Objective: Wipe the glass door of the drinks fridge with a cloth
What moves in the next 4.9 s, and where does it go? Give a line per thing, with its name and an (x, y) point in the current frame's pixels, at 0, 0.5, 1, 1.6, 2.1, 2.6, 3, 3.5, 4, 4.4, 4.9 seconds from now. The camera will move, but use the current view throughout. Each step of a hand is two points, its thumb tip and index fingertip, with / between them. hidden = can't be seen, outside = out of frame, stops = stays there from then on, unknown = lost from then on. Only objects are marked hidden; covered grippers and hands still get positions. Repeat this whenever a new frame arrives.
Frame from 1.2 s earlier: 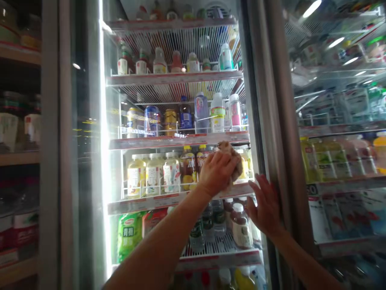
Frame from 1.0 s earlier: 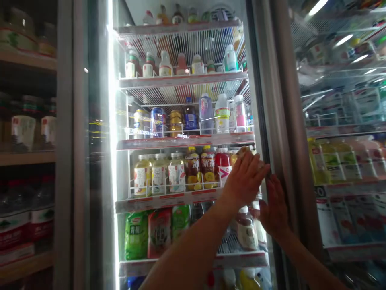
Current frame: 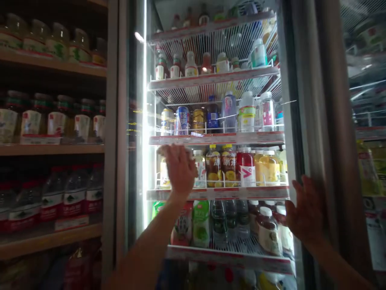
beige cleaning cloth: (174, 154) (133, 171) (254, 147) (311, 220) (290, 217) (298, 195) (270, 148) (257, 145) (294, 216) outside (285, 283)
left hand: (193, 160)/(184, 147) (160, 168)/(153, 157) (266, 165)/(271, 150) (303, 237)/(324, 228) (300, 258)/(310, 249) (303, 229)/(311, 209) (290, 178)/(291, 161) (271, 175)/(274, 160) (296, 243)/(310, 232) outside outside
right hand: (284, 201)/(294, 182) (285, 200)/(292, 181) (296, 204)/(307, 182) (362, 262)/(363, 231) (349, 267)/(347, 233) (337, 256)/(334, 229) (348, 265)/(341, 234) (343, 244)/(335, 216) (349, 283)/(335, 251) outside/(334, 281) outside/(323, 285)

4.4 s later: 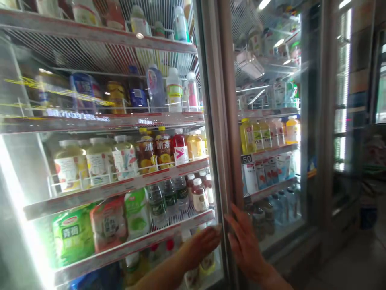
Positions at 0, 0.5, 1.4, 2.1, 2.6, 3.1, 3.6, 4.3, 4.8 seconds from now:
beige cleaning cloth: (214, 232) (205, 231) (154, 194) (143, 188) (135, 170) (200, 135) (128, 65) (125, 67) (80, 57)
left hand: (212, 246)/(221, 236) (203, 246)/(211, 232) (161, 216)/(168, 203) (147, 205)/(150, 192) (156, 192)/(156, 178) (205, 156)/(209, 141) (163, 88)/(155, 66) (159, 91)/(151, 71) (116, 79)/(105, 58)
right hand: (232, 232)/(225, 216) (227, 237)/(220, 221) (196, 197)/(193, 181) (195, 199)/(193, 185) (194, 201)/(193, 185) (215, 213)/(211, 196) (233, 196)/(226, 181) (218, 161)/(215, 146) (199, 142)/(197, 127)

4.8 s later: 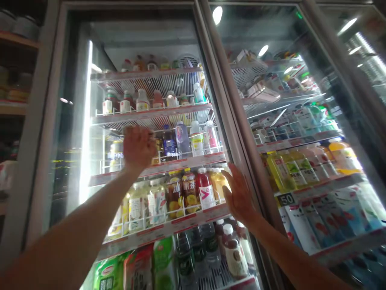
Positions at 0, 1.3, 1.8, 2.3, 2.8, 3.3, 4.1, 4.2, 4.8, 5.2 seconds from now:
beige cleaning cloth: (139, 135) (142, 147) (169, 164) (96, 176) (108, 176) (180, 182) (63, 227) (61, 230) (145, 169) (245, 225)
left hand: (157, 143)/(152, 131) (160, 161)/(157, 148) (186, 178)/(183, 163) (125, 176)/(113, 166) (134, 180)/(130, 167) (192, 197)/(195, 185) (98, 224)/(90, 210) (93, 223)/(80, 210) (169, 177)/(164, 164) (247, 246)/(255, 234)
right hand: (224, 187)/(221, 172) (223, 189)/(224, 171) (221, 189)/(220, 172) (220, 189)/(219, 172) (224, 189)/(227, 170) (225, 190)/(227, 172) (223, 191)/(223, 173) (221, 191)/(223, 172) (235, 207)/(233, 185) (256, 227)/(251, 203)

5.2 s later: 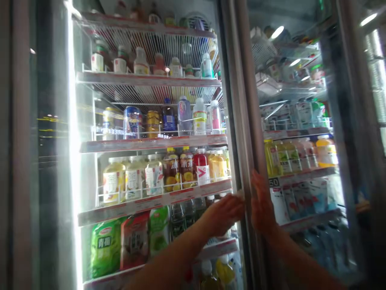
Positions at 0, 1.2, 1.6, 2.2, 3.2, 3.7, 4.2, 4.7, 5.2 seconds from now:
beige cleaning cloth: (238, 198) (179, 182) (181, 229) (184, 196) (229, 195) (222, 142) (218, 165) (144, 180) (83, 222)
left hand: (238, 214)/(247, 205) (185, 205)/(192, 192) (174, 251)/(186, 240) (182, 208)/(184, 188) (140, 216)/(130, 196) unknown
right hand: (253, 198)/(252, 178) (231, 227)/(224, 209) (216, 244)/(207, 227) (180, 235)/(175, 215) (235, 178)/(234, 175) (219, 148)/(216, 135) (211, 176)/(213, 160) (140, 196)/(130, 183) (77, 248)/(60, 236)

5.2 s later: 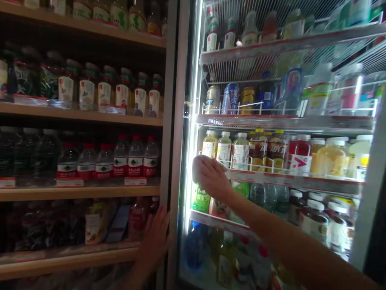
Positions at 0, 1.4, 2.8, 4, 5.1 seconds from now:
beige cleaning cloth: (202, 169) (284, 251) (266, 208) (188, 204) (266, 119)
left hand: (168, 229)/(171, 212) (261, 226)/(263, 210) (237, 245)/(240, 227) (169, 221)/(171, 204) (223, 120)/(207, 109)
right hand: (200, 184)/(192, 173) (286, 258)/(271, 246) (260, 222)/(253, 206) (188, 217)/(181, 209) (270, 124)/(266, 110)

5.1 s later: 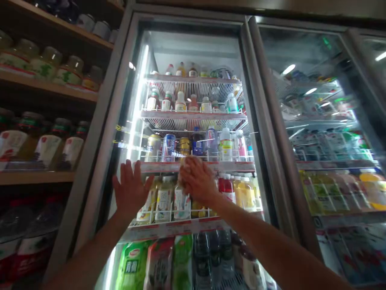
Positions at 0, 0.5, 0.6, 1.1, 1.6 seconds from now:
beige cleaning cloth: (189, 172) (174, 185) (174, 199) (221, 199) (222, 203)
left hand: (151, 175)/(136, 163) (155, 179)/(139, 166) (155, 180)/(139, 167) (152, 181)/(139, 167) (152, 192)/(138, 178)
right hand: (193, 176)/(188, 164) (175, 189)/(176, 177) (166, 212)/(163, 199) (218, 204)/(215, 191) (219, 214)/(216, 198)

